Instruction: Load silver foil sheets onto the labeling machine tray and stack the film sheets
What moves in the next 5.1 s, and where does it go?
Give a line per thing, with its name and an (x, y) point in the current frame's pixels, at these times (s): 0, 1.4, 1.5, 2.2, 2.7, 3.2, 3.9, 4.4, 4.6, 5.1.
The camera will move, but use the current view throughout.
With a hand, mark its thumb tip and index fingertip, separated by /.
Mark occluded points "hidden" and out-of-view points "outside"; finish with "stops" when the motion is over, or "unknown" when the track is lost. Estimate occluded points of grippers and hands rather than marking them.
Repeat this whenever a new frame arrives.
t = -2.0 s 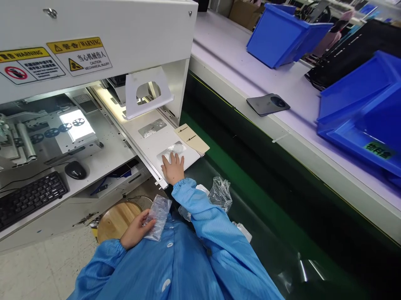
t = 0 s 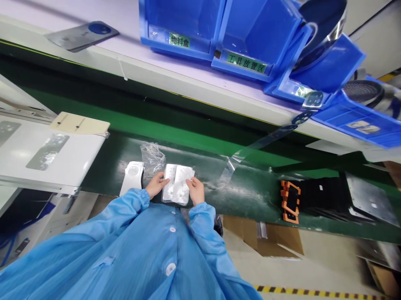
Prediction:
silver foil sheet: hidden (75, 155) (70, 154) (61, 152) (49, 150) stops
clear plastic sleeve: (175, 185) (79, 216) (63, 227) (58, 223) (74, 207) (113, 193) (108, 199) (182, 216) (204, 222) hidden
left hand: (172, 179)/(168, 177) (72, 222)/(85, 210) (57, 230)/(70, 218) (54, 225)/(65, 218) (69, 211)/(80, 201) (110, 201)/(114, 197) (108, 201)/(111, 197) (179, 188)/(174, 183) (177, 188)/(172, 184) (172, 186)/(167, 183)
right hand: (187, 180)/(186, 179) (82, 137)/(89, 139) (77, 137)/(83, 138) (59, 163)/(65, 154) (63, 175)/(68, 174) (137, 159)/(136, 163) (128, 170)/(131, 163) unknown

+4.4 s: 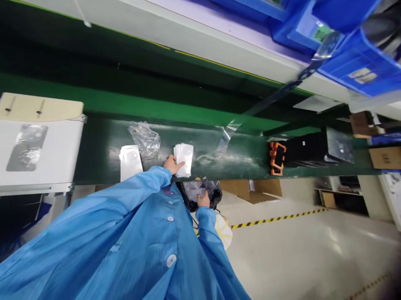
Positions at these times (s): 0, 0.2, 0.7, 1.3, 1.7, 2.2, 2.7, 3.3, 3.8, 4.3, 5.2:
silver foil sheet: hidden hidden hidden hidden hidden (111, 169) (45, 146) (36, 150) (19, 150) (7, 147) (7, 147)
clear plastic sleeve: (189, 189) (209, 189) hidden hidden hidden hidden hidden hidden hidden hidden hidden
clear plastic sleeve: (184, 159) (183, 162) (178, 160) (167, 165) (151, 178) (127, 187) (64, 226) (59, 223) (62, 215) (103, 194) hidden
white film sheet: hidden hidden hidden hidden hidden hidden hidden hidden hidden (120, 166) (131, 164)
left hand: (182, 165)/(176, 161) (180, 166)/(174, 162) (176, 164)/(170, 162) (166, 166)/(162, 161) (153, 185)/(154, 178) (130, 195)/(133, 187) (65, 229)/(77, 215) (59, 227)/(75, 214) (62, 220)/(77, 207) (105, 204)/(108, 199) (180, 165)/(173, 163)

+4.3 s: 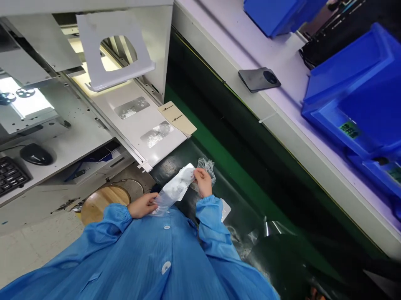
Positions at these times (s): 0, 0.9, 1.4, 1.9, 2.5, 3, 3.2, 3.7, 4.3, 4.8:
clear plastic sleeve: hidden (221, 219) (214, 219) (214, 217) (217, 219) (218, 219) (217, 220) (228, 228) (215, 230) (149, 203)
left hand: (161, 207)/(161, 203) (216, 221)/(211, 213) (213, 222)/(206, 215) (212, 221)/(205, 212) (218, 221)/(211, 213) (218, 220)/(211, 212) (217, 222)/(211, 212) (226, 227)/(225, 221) (212, 231)/(210, 229) (149, 205)/(149, 199)

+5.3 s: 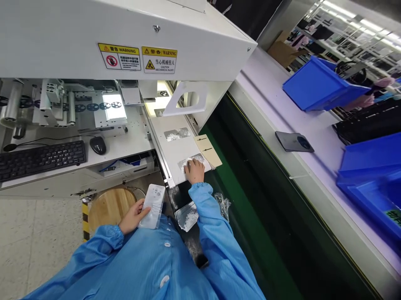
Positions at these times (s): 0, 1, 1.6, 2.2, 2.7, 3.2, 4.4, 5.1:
silver foil sheet: (190, 163) (184, 138) stops
silver foil sheet: hidden hidden hidden hidden hidden (199, 181) (194, 162) (194, 162)
clear plastic sleeve: (152, 207) (169, 224) outside hidden hidden hidden hidden hidden
clear plastic sleeve: hidden hidden (223, 276) (223, 288) (217, 286) (164, 225) (166, 212) (162, 221)
left hand: (152, 207)/(152, 203) (172, 226)/(170, 220) (215, 281)/(213, 266) (230, 289)/(221, 273) (216, 290)/(213, 282) (167, 225)/(166, 221) (169, 212)/(168, 210) (167, 223)/(162, 220)
right hand: (186, 166)/(188, 162) (211, 208)/(211, 205) outside (235, 294)/(230, 290) (234, 292)/(234, 285) (217, 181)/(215, 181) (188, 178)/(189, 172) (209, 204)/(206, 204)

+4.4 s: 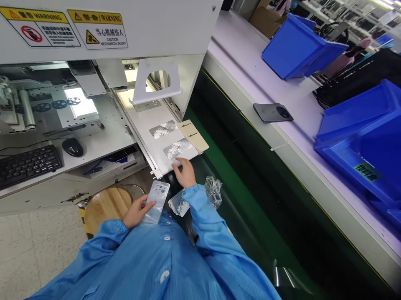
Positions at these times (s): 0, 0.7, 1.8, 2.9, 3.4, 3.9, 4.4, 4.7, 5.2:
silver foil sheet: (177, 148) (178, 149) (178, 149) (173, 141) (168, 141) (170, 144) (170, 144) (166, 138) (177, 151)
clear plastic sleeve: (155, 203) (152, 211) outside hidden hidden hidden hidden hidden hidden
bunch of sleeved sheets: hidden hidden (219, 248) (218, 248) (216, 242) (210, 233) (196, 233) stops
left hand: (156, 202)/(157, 200) (157, 212)/(154, 210) (214, 248)/(212, 240) (171, 152)/(170, 146) (169, 155)/(166, 148) (202, 209)/(205, 208) (194, 210)/(194, 211) (174, 154)/(169, 144) (179, 164)/(177, 153)
right hand: (173, 166)/(174, 160) (200, 188)/(198, 188) outside (223, 246)/(221, 241) (220, 237)/(219, 233) (216, 233)/(215, 224) (202, 231)/(200, 219) (200, 231)/(198, 219) (202, 234)/(200, 222)

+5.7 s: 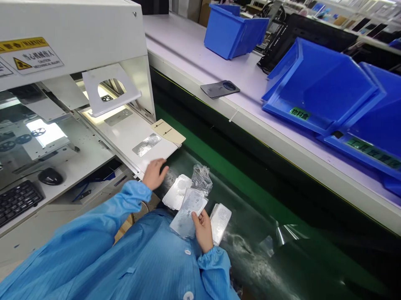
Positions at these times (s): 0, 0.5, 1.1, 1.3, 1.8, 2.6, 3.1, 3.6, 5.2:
silver foil sheet: hidden hidden hidden hidden hidden hidden (161, 188) (156, 151) (137, 141)
bunch of sleeved sheets: (189, 213) (190, 220) (189, 217) (187, 217) (139, 212) (153, 205) (155, 204) hidden (140, 195)
white film sheet: hidden hidden hidden (200, 210) (182, 194) (164, 178) stops
left hand: (169, 169)/(168, 162) (189, 217)/(190, 217) (193, 222)/(194, 215) (191, 219)/(193, 214) (148, 209)/(149, 204) (156, 203)/(158, 206) (155, 206)/(159, 203) unknown
right hand: (193, 211)/(192, 203) (200, 214)/(198, 217) (203, 207)/(203, 206) (210, 202)/(210, 197) (196, 183)/(196, 184) (161, 192)/(165, 194) (166, 182)/(166, 185) (171, 139)/(170, 140) (156, 184)/(155, 184)

